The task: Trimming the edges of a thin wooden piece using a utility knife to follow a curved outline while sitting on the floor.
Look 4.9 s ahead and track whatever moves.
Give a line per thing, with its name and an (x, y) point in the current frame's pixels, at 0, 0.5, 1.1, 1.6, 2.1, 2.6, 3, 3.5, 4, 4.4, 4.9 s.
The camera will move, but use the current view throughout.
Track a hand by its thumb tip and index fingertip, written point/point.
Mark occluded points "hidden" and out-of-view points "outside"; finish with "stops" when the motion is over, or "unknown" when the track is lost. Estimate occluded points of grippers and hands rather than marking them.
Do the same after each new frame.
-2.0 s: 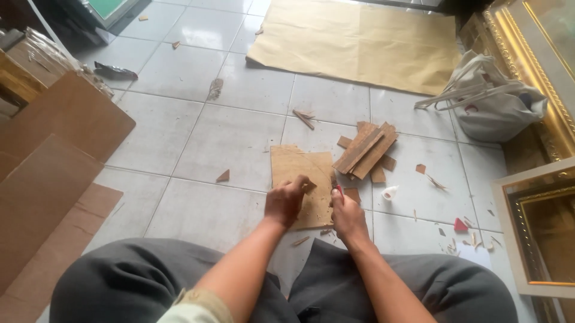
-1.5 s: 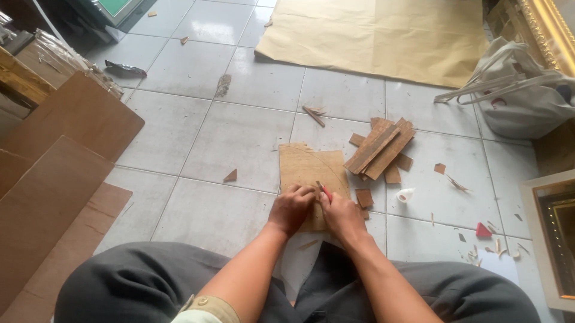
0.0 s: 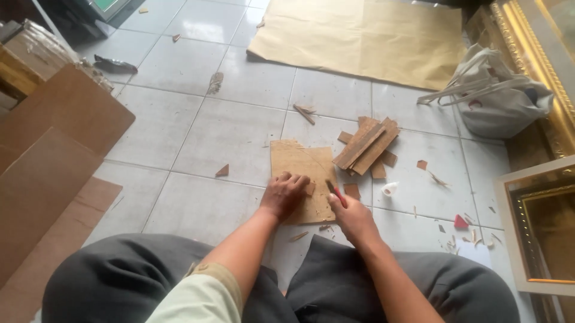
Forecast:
red utility knife: (338, 195) (340, 182) (351, 188) (339, 188) (333, 192) (319, 201) stops
small triangular wood piece: (309, 188) (318, 190) (325, 187) (318, 187) (306, 201) (306, 195) stops
left hand: (304, 191)/(305, 182) (311, 193)/(312, 188) (317, 185)/(315, 183) (302, 189)/(302, 170) (304, 192)/(308, 202) (300, 193)/(304, 197) stops
right hand: (329, 195)/(332, 214) (321, 194)/(328, 186) (325, 188)/(338, 186) (319, 193)/(327, 190) (321, 192)/(323, 201) (318, 202)/(324, 218) stops

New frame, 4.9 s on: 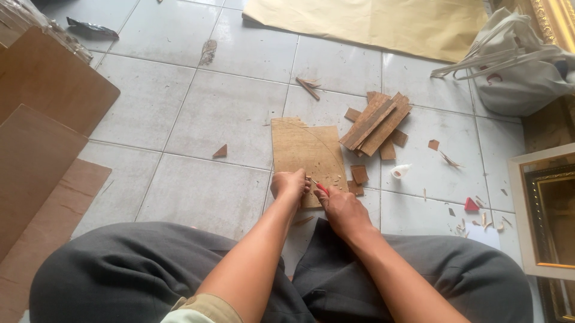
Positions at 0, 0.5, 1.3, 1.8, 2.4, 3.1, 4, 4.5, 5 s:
red utility knife: (323, 189) (321, 187) (323, 190) (321, 187) (332, 194) (342, 175) (323, 189) stops
left hand: (301, 177)/(306, 181) (303, 179)/(308, 182) (300, 178)/(305, 180) (302, 179)/(307, 183) (300, 180)/(305, 181) (315, 182)/(316, 185) (302, 179)/(307, 188) stops
right hand: (318, 190)/(328, 203) (317, 185)/(328, 199) (318, 191)/(328, 206) (315, 188)/(327, 202) (330, 196)/(332, 203) (331, 178)/(329, 188) (320, 190)/(320, 197) (321, 189)/(323, 196) (325, 192)/(328, 199)

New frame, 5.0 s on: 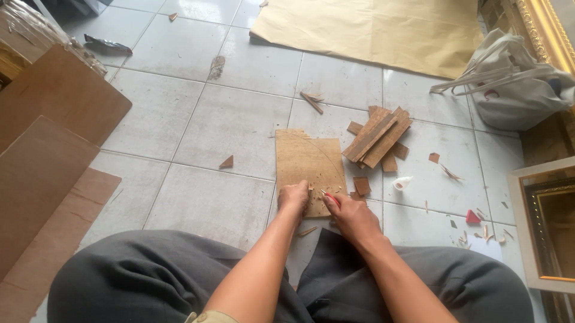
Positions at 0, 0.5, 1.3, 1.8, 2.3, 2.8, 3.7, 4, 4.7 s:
red utility knife: (328, 196) (324, 197) (322, 196) (323, 196) (334, 185) (349, 173) (354, 178) (347, 181) (338, 179)
small triangular wood piece: (310, 188) (310, 188) (310, 188) (310, 188) (312, 187) (291, 177) (228, 152) stops
small triangular wood piece: hidden hidden hidden hidden hidden hidden (295, 201) (306, 187) (312, 183)
left hand: (306, 189)/(309, 195) (306, 188)/(309, 194) (309, 188)/(310, 193) (305, 186)/(310, 195) (307, 186)/(310, 197) (290, 177)/(307, 196) (288, 197)/(290, 197) (299, 189)/(301, 188) (313, 190)/(310, 184)
right hand: (326, 199)/(330, 207) (321, 199)/(327, 212) (318, 197)/(327, 211) (320, 197)/(327, 210) (333, 180)/(329, 199) (329, 176)/(334, 176) (340, 174)/(341, 173) (331, 178)/(332, 177) (322, 182)/(324, 182)

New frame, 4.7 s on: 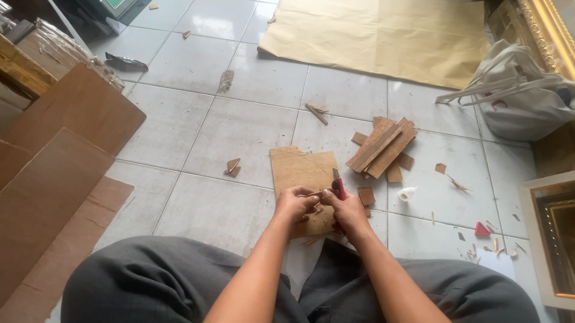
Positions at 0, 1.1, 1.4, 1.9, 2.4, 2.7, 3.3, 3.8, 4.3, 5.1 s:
red utility knife: (341, 189) (311, 198) (312, 195) (311, 196) (326, 186) (335, 189) (318, 204) stops
small triangular wood piece: (314, 194) (297, 190) (296, 190) (297, 190) (298, 184) (315, 192) (302, 199) stops
left hand: (315, 200)/(313, 194) (292, 194)/(298, 191) (292, 196)/(297, 192) (292, 195)/(297, 192) (299, 187)/(293, 176) (315, 195)/(311, 198) (299, 195)/(302, 201) stops
right hand: (324, 192)/(326, 192) (306, 199)/(315, 214) (307, 195)/(316, 210) (306, 196)/(314, 210) (323, 182)/(320, 200) (321, 193)/(322, 194) (315, 206)/(320, 215) stops

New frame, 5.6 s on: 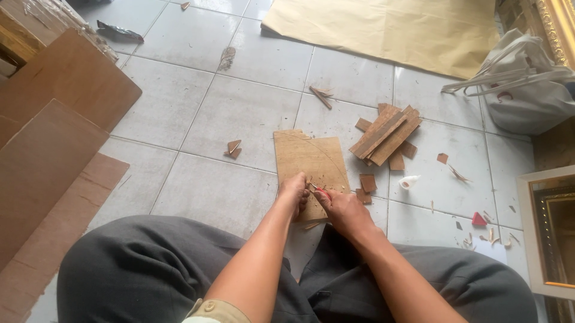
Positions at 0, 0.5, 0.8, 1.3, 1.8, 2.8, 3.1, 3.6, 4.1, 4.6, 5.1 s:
red utility knife: (322, 192) (318, 191) (326, 185) (352, 182) (347, 179) (326, 186) (325, 189) stops
small triangular wood piece: (307, 184) (309, 185) (308, 184) (326, 181) (325, 180) (310, 185) stops
left hand: (304, 180)/(305, 186) (305, 181)/(308, 187) (307, 181)/(308, 187) (323, 181)/(312, 187) (325, 182)/(325, 181) (304, 185)/(310, 190) (304, 179)/(310, 185) stops
right hand: (318, 191)/(322, 202) (314, 190)/(325, 204) (323, 180)/(324, 202) (336, 174)/(336, 183) (328, 174)/(335, 183) (326, 187)/(325, 201) (320, 192)/(323, 206) stops

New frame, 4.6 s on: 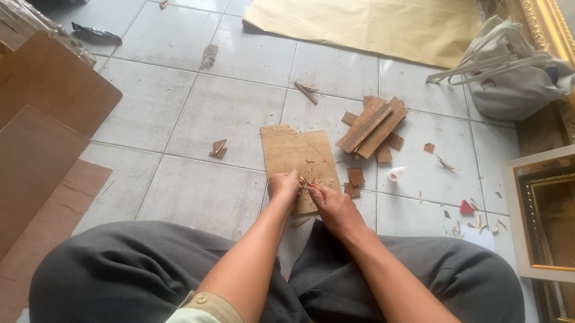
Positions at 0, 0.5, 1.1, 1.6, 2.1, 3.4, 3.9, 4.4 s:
red utility knife: (315, 188) (314, 188) (321, 183) (315, 188) (315, 189) (310, 187) (339, 172) (344, 174)
small triangular wood piece: (301, 181) (301, 181) (301, 181) (301, 181) (301, 181) (302, 182) (285, 165) (226, 163)
left hand: (295, 178)/(301, 186) (295, 177)/(302, 184) (296, 177)/(302, 184) (296, 177)/(302, 184) (296, 177)/(302, 183) (293, 176)/(299, 181) (290, 169)/(294, 171) (258, 168)/(248, 166)
right hand: (309, 188)/(315, 204) (310, 189)/(315, 204) (316, 187)/(317, 200) (310, 192)/(320, 205) (312, 192)/(320, 205) (307, 189)/(315, 202) (339, 171)/(331, 188) (344, 169)/(336, 184)

